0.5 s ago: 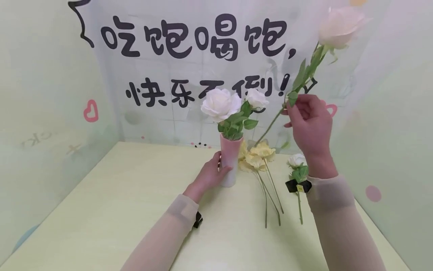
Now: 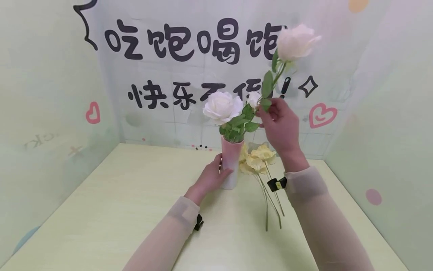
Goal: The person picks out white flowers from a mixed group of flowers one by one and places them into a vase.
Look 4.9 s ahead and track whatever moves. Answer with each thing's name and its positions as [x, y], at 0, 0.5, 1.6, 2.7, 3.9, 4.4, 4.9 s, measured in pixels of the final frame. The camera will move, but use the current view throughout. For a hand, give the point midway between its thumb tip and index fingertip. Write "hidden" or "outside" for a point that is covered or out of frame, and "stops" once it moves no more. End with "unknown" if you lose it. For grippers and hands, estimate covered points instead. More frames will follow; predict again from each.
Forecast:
right hand: [254, 107] [243, 133] [258, 162] [294, 182] [292, 190] stops

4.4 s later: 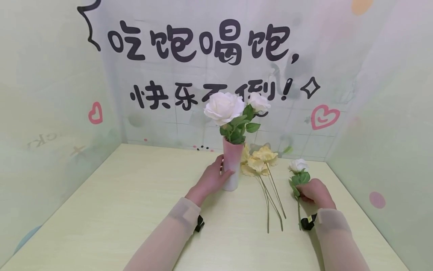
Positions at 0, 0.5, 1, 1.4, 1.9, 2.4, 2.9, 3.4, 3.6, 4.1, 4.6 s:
smaller white rose with leafy stem: [298, 187] [297, 187] [297, 187] [297, 188] [293, 182] [292, 169] [291, 156] [294, 144] [297, 127] [303, 100] [269, 98]

